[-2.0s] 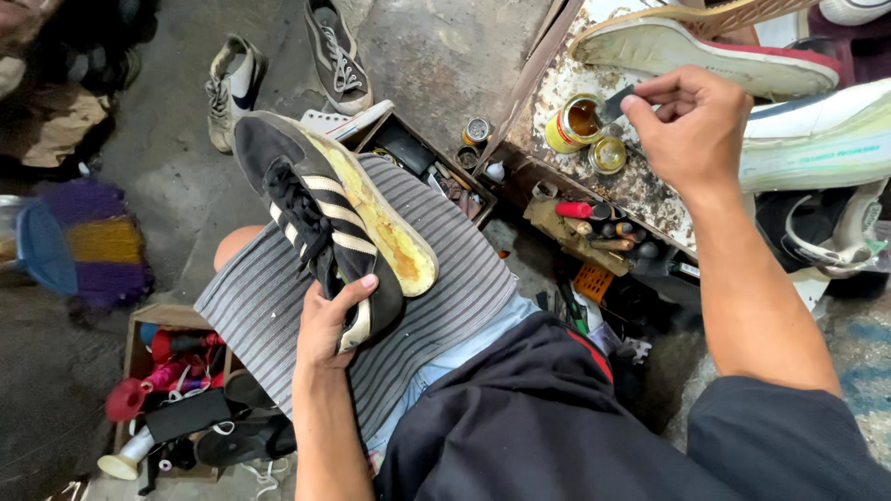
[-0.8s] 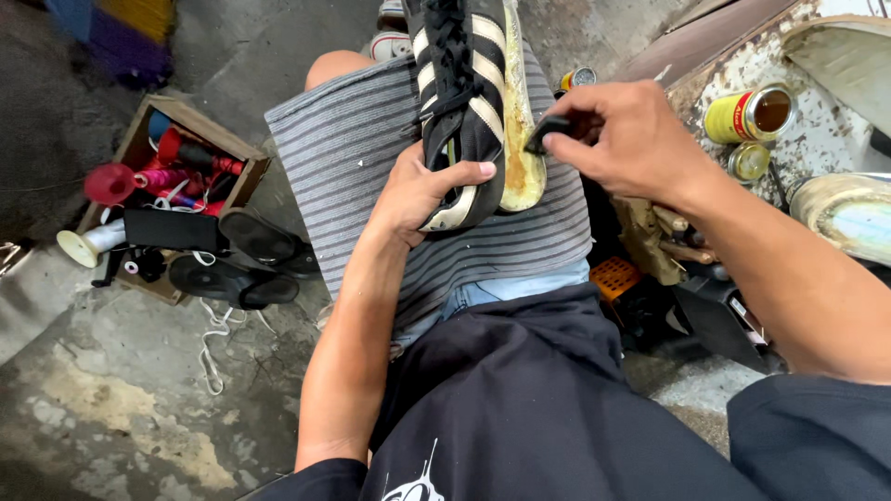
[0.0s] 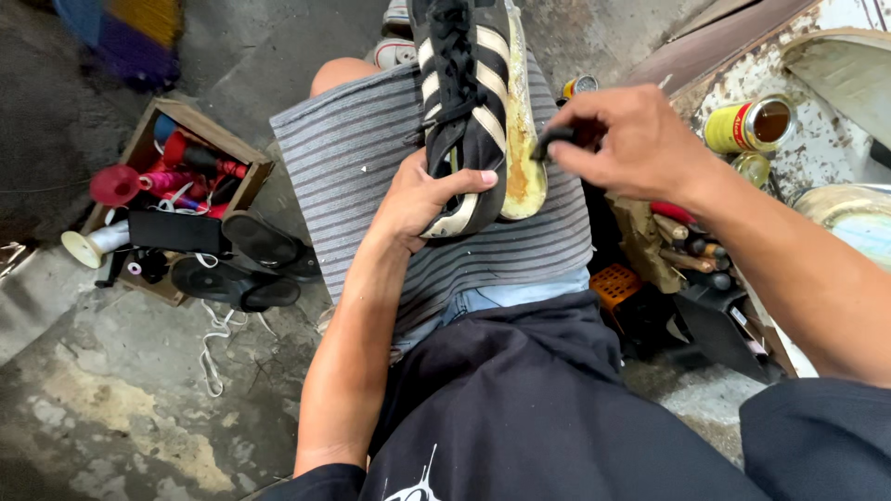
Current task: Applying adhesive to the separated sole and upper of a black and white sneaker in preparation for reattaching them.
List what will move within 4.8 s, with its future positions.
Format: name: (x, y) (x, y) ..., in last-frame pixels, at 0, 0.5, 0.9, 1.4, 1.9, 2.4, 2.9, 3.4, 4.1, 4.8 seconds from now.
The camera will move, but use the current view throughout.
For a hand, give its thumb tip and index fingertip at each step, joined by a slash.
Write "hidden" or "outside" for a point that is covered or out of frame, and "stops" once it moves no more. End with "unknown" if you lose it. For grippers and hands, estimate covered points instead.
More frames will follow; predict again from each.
small flat black glue spreader: (553, 139) (529, 214) (523, 202) (555, 138) (550, 201) (542, 142) (545, 129) (549, 181) (560, 187) (571, 193)
left hand: (491, 179)/(481, 157) (495, 177)/(474, 165) (495, 179)/(474, 166) (497, 177)/(475, 164) (495, 179)/(475, 163) (494, 188)/(474, 169) (498, 191)/(477, 172) (495, 197)/(477, 175) (495, 191)/(474, 176) (491, 189)/(473, 174)
right hand: (555, 147)/(552, 137) (533, 216)/(519, 217) (535, 213)/(521, 214) (554, 151)/(549, 135) (553, 204)/(542, 202) (535, 156)/(521, 155) (538, 152)/(524, 137) (548, 195)/(540, 188) (543, 232)/(531, 229) (563, 195)/(549, 180)

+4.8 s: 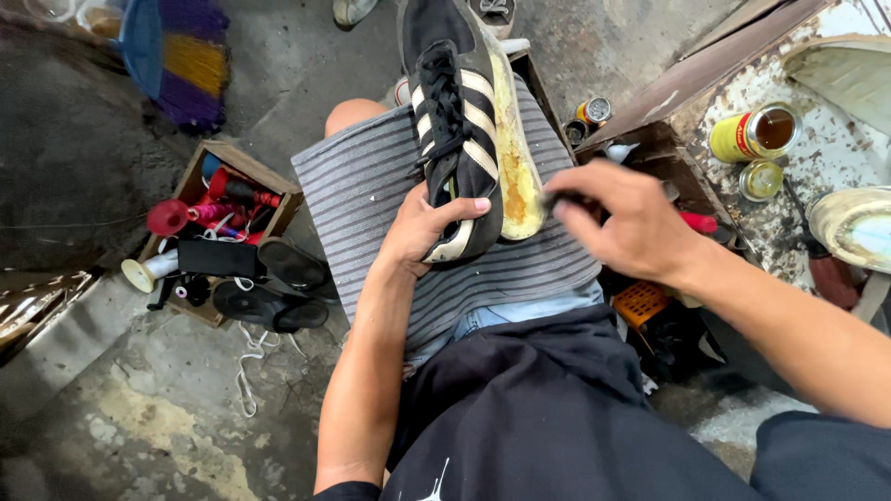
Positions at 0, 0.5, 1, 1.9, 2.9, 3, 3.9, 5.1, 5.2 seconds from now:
black sneaker with white stripes and loose sole: (464, 128) (469, 140) (475, 143) (523, 115) (489, 182) (489, 184) (477, 216) stops
small flat black glue spreader: (565, 203) (599, 158) (602, 161) outside (653, 42) (652, 38) (827, 133) (817, 152) (806, 154)
left hand: (491, 203)/(475, 191) (481, 199)/(481, 193) (503, 284)/(451, 211) (559, 232)/(392, 49) (472, 205)/(461, 199) (468, 207)/(458, 184) (467, 222)/(449, 197) (480, 216)/(463, 212) (481, 211)/(464, 211)
right hand: (558, 205)/(544, 192) (519, 237)/(591, 152) (523, 234)/(596, 156) (695, 181)/(836, 6) (675, 167)/(656, 34) (680, 161)/(654, 31) (836, 129)/(858, 115) (831, 143)/(853, 134) (822, 144)/(853, 134)

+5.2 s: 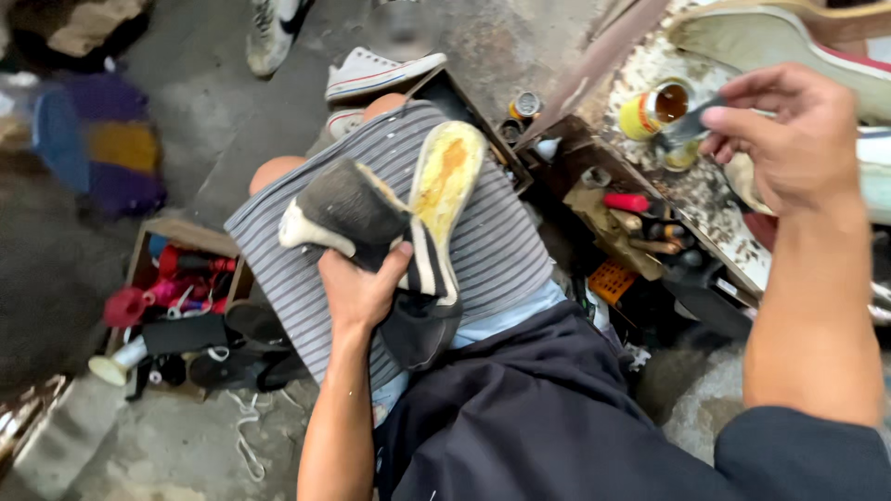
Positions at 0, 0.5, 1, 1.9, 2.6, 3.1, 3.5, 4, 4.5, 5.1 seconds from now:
small flat black glue spreader: (689, 124) (456, 207) (466, 168) (479, 137) (473, 149) (449, 199) (476, 187) (488, 141) (459, 183) (509, 162)
left hand: (402, 243)/(389, 245) (407, 254)/(378, 238) (405, 254)/(374, 258) (397, 250)/(376, 251) (406, 248)/(376, 252) (407, 255)/(379, 251) (406, 251)/(381, 257) (409, 255)/(378, 238) (407, 250)/(381, 232) (406, 246)/(387, 256)
right hand: (699, 113)/(724, 98) (456, 217)/(449, 194) (455, 183)/(456, 168) (473, 144)/(463, 134) (461, 156)/(463, 143) (442, 207)/(428, 198) (467, 194)/(458, 192) (480, 145)/(483, 134) (452, 190)/(455, 173) (530, 165)/(521, 152)

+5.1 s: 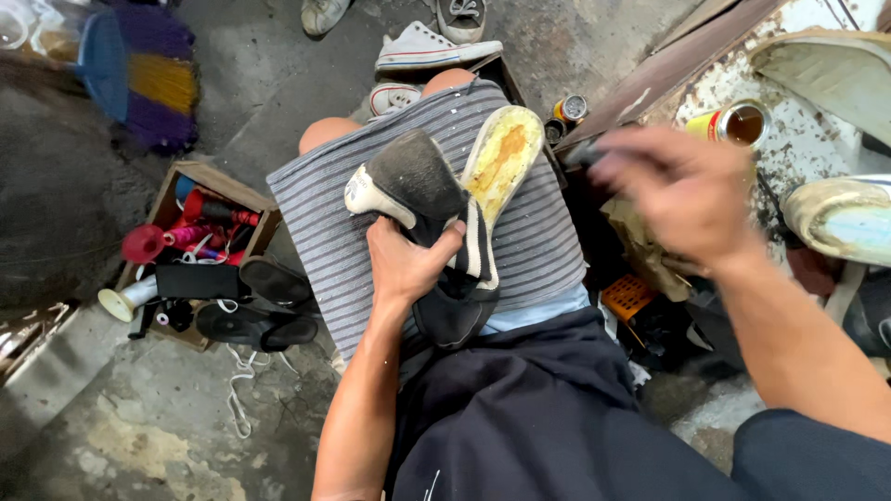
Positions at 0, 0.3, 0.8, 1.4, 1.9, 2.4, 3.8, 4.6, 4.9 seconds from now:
small flat black glue spreader: (585, 154) (822, 108) (754, 120) (798, 130) (584, 129) (557, 138) (550, 153) (555, 104) (523, 190)
left hand: (455, 225)/(434, 232) (461, 223)/(443, 219) (458, 225)/(445, 220) (460, 221)/(446, 219) (461, 223)/(435, 240) (459, 228)/(435, 218) (459, 234)/(434, 208) (459, 224)/(442, 230) (457, 224)/(443, 225)
right hand: (605, 160)/(600, 146) (827, 103)/(855, 95) (754, 119)/(766, 109) (806, 118)/(830, 115) (589, 140)/(587, 122) (540, 154)/(538, 142) (578, 146)/(546, 166) (541, 114)/(540, 102) (542, 185)/(521, 188)

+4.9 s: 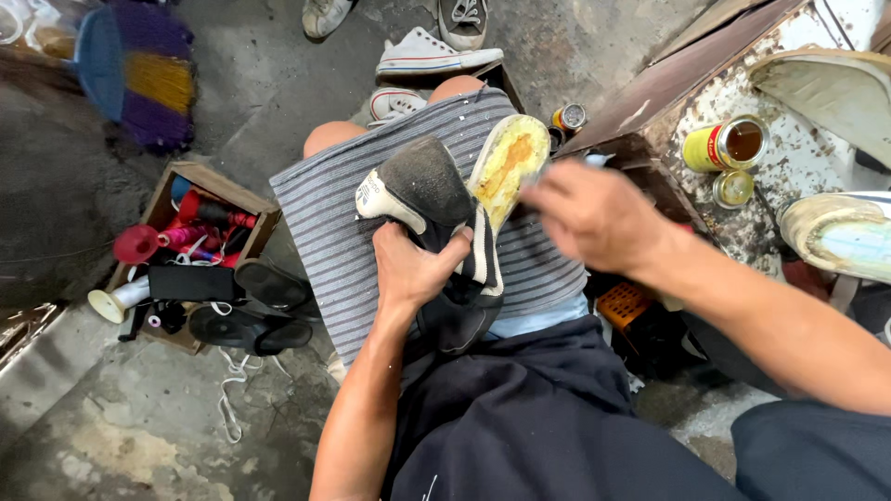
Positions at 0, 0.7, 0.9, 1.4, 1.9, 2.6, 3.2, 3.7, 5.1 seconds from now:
black sneaker with white stripes and loose sole: (452, 228) (455, 211) (461, 213) (441, 211) (448, 213) (454, 217) (452, 220) (454, 222) (437, 209)
small flat black glue spreader: (529, 199) (717, 162) (697, 177) (547, 207) (822, 140) (755, 143) (795, 137) (772, 165) (484, 217)
left hand: (462, 231)/(447, 232) (443, 229)/(430, 215) (505, 276)/(439, 206) (464, 261)/(418, 224) (480, 267)/(438, 243) (484, 267)/(440, 246) (484, 268)/(438, 248) (490, 268)/(441, 248) (463, 268)/(439, 248)
right hand: (548, 194)/(527, 197) (738, 166)/(738, 164) (661, 199)/(708, 171) (487, 277)/(553, 206) (829, 145)/(884, 117) (752, 144)/(762, 136) (800, 134)/(819, 125) (787, 153)/(811, 148) (500, 232)/(493, 230)

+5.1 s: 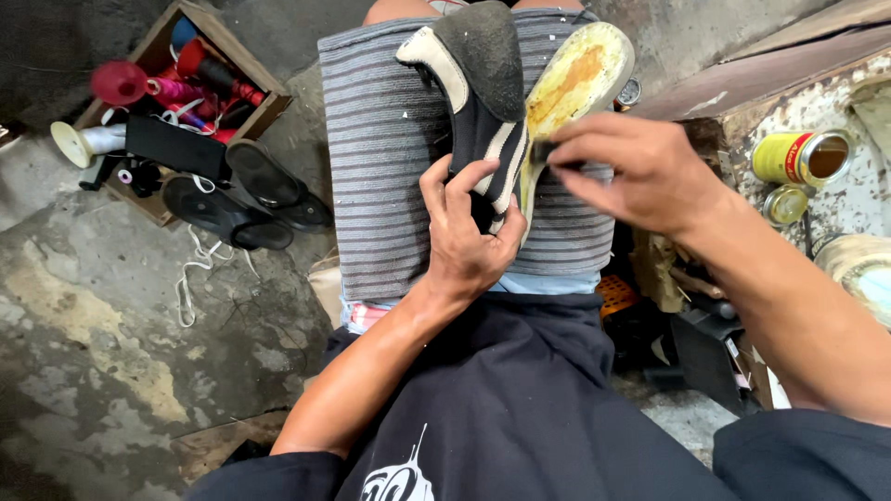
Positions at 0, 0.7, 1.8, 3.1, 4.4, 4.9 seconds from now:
black sneaker with white stripes and loose sole: (501, 122) (503, 124) (502, 126) (510, 128) (494, 119) (513, 139)
small flat black glue spreader: (547, 149) (557, 138) (552, 209) (557, 157) (689, 167) (885, 182)
left hand: (505, 200)/(492, 167) (508, 198)/(495, 165) (510, 199)/(495, 166) (516, 204)/(500, 172) (509, 194)/(438, 142) (530, 211)/(488, 181)
right hand: (558, 170)/(552, 166) (566, 158)/(565, 153) (547, 214)/(535, 198) (589, 168)/(558, 162) (697, 168)/(703, 155) outside

